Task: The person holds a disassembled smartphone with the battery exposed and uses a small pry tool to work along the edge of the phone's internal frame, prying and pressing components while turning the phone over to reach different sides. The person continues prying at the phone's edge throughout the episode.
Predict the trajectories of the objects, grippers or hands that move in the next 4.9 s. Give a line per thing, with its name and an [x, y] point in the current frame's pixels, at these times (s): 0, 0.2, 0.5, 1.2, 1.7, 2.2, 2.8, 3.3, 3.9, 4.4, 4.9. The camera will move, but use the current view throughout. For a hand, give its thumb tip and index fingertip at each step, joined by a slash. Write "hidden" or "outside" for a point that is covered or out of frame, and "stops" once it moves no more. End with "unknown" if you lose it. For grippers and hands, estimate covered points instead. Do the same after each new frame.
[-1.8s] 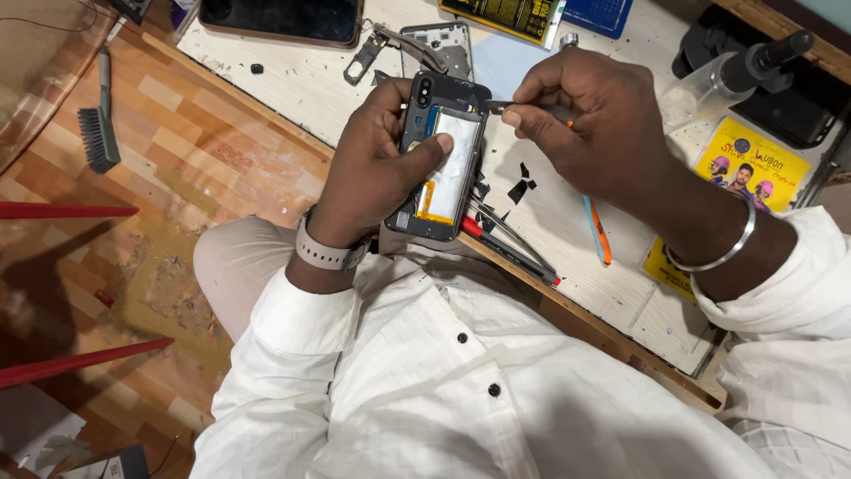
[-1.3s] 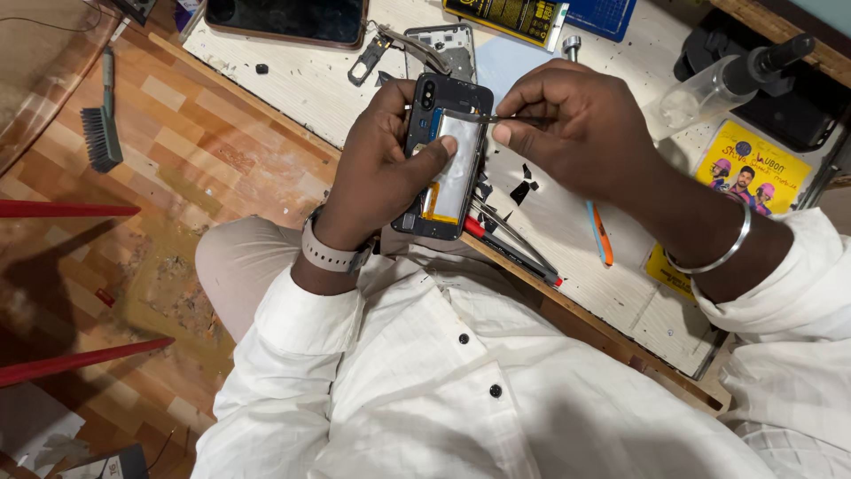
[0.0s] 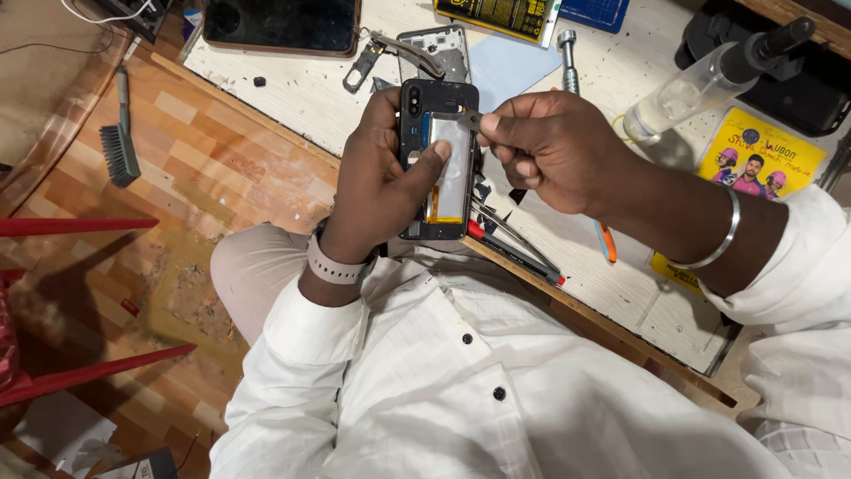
opened black smartphone with exposed battery: [437, 161] [437, 159] [439, 154] [439, 155] [435, 163] [440, 168] [441, 159] [441, 156] [435, 163] [435, 158] [484, 168]
flat metal pry blade: [473, 121] [471, 120] [474, 108] [483, 117] [473, 125] [470, 120] [486, 91] [497, 100] [506, 97] [513, 95] [505, 83]
left hand: [446, 145]/[430, 102] [451, 144]/[436, 99] [449, 136]/[430, 89] [447, 137]/[429, 91] [443, 147]/[420, 103] [447, 153]/[423, 96] [450, 139]/[423, 84] [443, 134]/[417, 83] [443, 141]/[421, 85] [443, 139]/[417, 84] [480, 154]/[462, 144]
right hand: [492, 121]/[491, 143] [492, 129]/[493, 144] [488, 121]/[485, 128] [501, 120]/[499, 137] [492, 119]/[489, 148] [490, 117]/[488, 141] [504, 95]/[498, 111] [509, 109]/[495, 103] [499, 127]/[493, 101] [512, 128]/[482, 106] [510, 102]/[502, 97]

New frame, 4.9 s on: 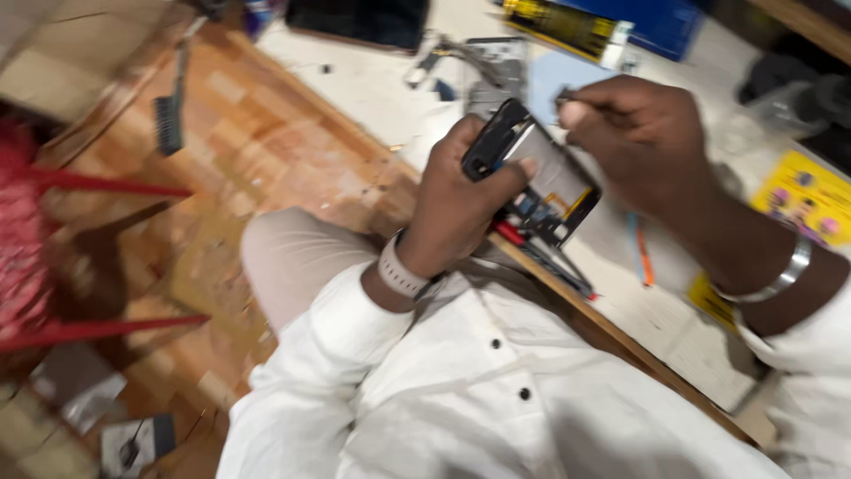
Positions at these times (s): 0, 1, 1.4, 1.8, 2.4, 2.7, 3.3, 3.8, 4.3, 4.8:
opened black smartphone with exposed battery: [532, 178] [546, 201] [549, 204] [548, 202] [553, 186] [552, 186] [550, 197] [541, 203] [544, 202] [536, 215]
flat metal pry blade: [565, 98] [554, 130] [554, 130] [552, 125] [552, 107] [551, 106] [554, 114] [548, 122] [549, 124] [549, 135]
left hand: [531, 165]/[513, 153] [541, 187]/[538, 152] [541, 191]/[536, 160] [539, 183]/[535, 153] [544, 166]/[536, 135] [543, 165]/[535, 135] [539, 173]/[537, 145] [530, 178]/[529, 154] [535, 179]/[532, 152] [529, 188]/[525, 163]
right hand: [568, 118]/[560, 112] [557, 145]/[563, 142] [557, 142]/[556, 140] [565, 138]/[555, 139] [561, 122]/[558, 113] [556, 122]/[551, 119] [567, 123]/[562, 127] [553, 139]/[547, 139] [556, 143]/[558, 146] [566, 145]/[556, 150]

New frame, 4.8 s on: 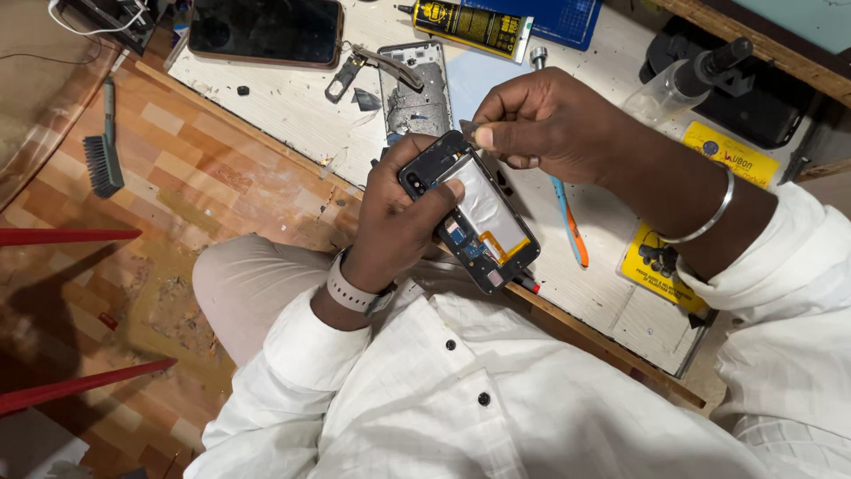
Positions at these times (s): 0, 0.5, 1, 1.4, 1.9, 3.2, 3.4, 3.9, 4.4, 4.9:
opened black smartphone with exposed battery: [468, 212] [466, 216] [471, 208] [468, 214] [471, 207] [475, 200] [477, 196] [475, 189] [473, 188] [439, 163]
flat metal pry blade: [469, 130] [474, 134] [473, 130] [472, 139] [471, 132] [474, 127] [476, 120] [480, 116] [500, 128] [517, 138]
left hand: [458, 186]/[451, 162] [457, 189]/[454, 159] [458, 183]/[453, 162] [458, 188]/[452, 166] [463, 182]/[457, 158] [468, 183]/[461, 153] [466, 178]/[456, 144] [470, 172]/[461, 145] [461, 165]/[456, 142] [423, 140]/[411, 116]
right hand: [486, 138]/[479, 144] [491, 142]/[476, 149] [484, 148]/[482, 146] [487, 150]/[477, 153] [479, 148]/[480, 153] [478, 146]/[487, 148] [475, 138]/[484, 142] [481, 136]/[486, 130] [488, 130]/[497, 123] [516, 154]/[522, 148]

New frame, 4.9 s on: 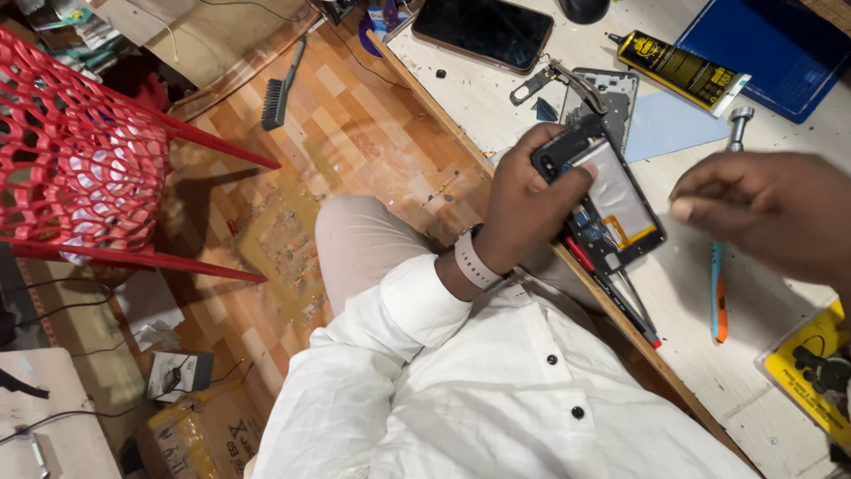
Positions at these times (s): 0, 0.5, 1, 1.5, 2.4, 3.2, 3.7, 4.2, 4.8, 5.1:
opened black smartphone with exposed battery: [598, 194] [594, 194] [596, 198] [596, 201] [595, 199] [590, 206] [585, 217] [585, 227] [585, 240] [580, 239]
flat metal pry blade: [686, 196] [698, 211] [693, 211] [674, 220] [674, 216] [676, 221] [686, 164] [647, 186] [627, 203] [624, 199]
left hand: [592, 169]/[588, 143] [589, 170]/[587, 141] [592, 175]/[589, 144] [593, 179]/[591, 148] [592, 177]/[591, 148] [587, 184]/[586, 158] [589, 189]/[586, 148] [590, 201]/[592, 162] [596, 218]/[599, 177] [590, 215]/[595, 173]
right hand: [677, 211]/[684, 208] [663, 231]/[685, 229] [679, 228]/[690, 218] [661, 238]/[679, 228] [667, 232]/[676, 223] [659, 240]/[670, 227] [676, 180]/[681, 160] [646, 210]/[658, 190] [649, 199]/[649, 213] [646, 197]/[643, 205]

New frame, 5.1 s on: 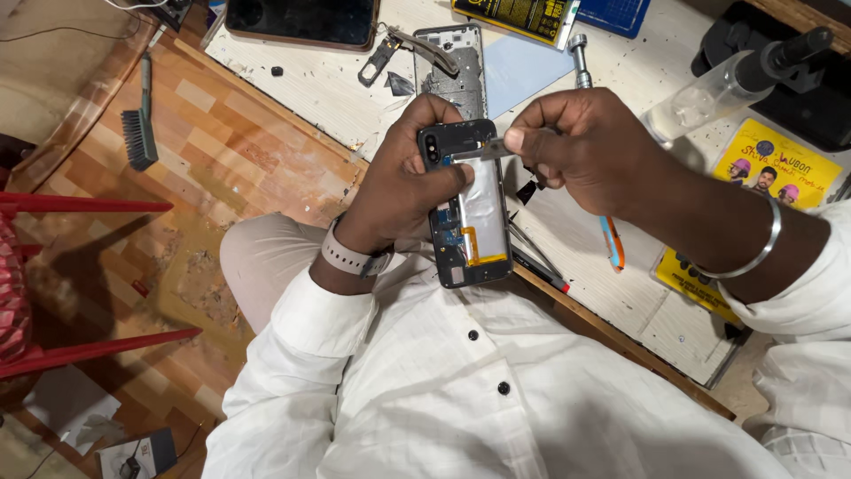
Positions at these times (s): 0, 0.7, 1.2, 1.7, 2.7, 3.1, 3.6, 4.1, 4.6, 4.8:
flat metal pry blade: [496, 149] [492, 146] [490, 142] [495, 128] [488, 152] [484, 149] [482, 144] [481, 151] stops
left hand: [467, 175]/[459, 132] [466, 174]/[457, 132] [467, 172]/[459, 131] [473, 158]/[463, 116] [466, 176]/[459, 132] [462, 176]/[450, 127] [462, 173]/[444, 126] [460, 178]/[446, 131] [465, 179]/[447, 135] [465, 180]/[450, 137]
right hand: [514, 142]/[516, 150] [507, 140]/[507, 147] [513, 139]/[512, 149] [514, 133]/[511, 123] [513, 147]/[521, 171] [510, 141]/[510, 163] [508, 138]/[505, 156] stops

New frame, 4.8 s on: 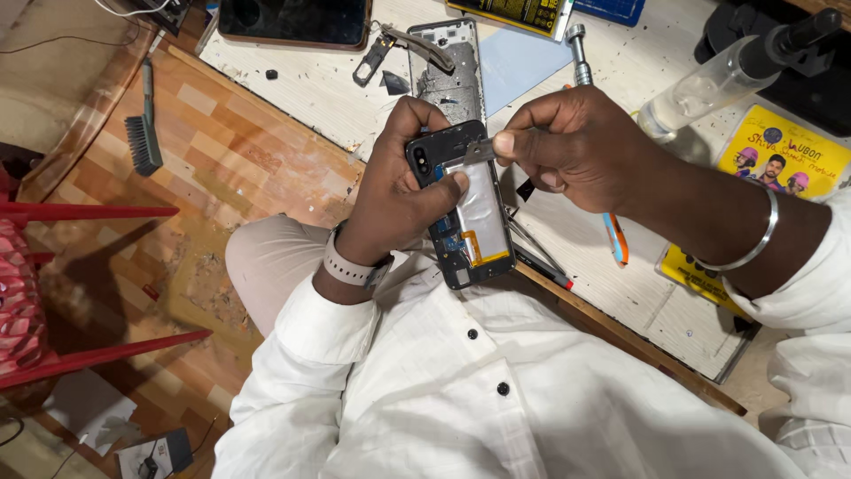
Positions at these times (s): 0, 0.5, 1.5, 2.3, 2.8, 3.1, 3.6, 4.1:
left hand: [464, 178]/[447, 135] [476, 177]/[472, 115] [487, 166]/[476, 109] [486, 171]/[476, 123] [490, 176]/[478, 115] [490, 179]/[479, 116] stops
right hand: [506, 142]/[504, 155] [506, 145]/[505, 153] [518, 126]/[516, 149] [507, 142]/[511, 168] [509, 148]/[512, 169] [510, 147]/[516, 170] stops

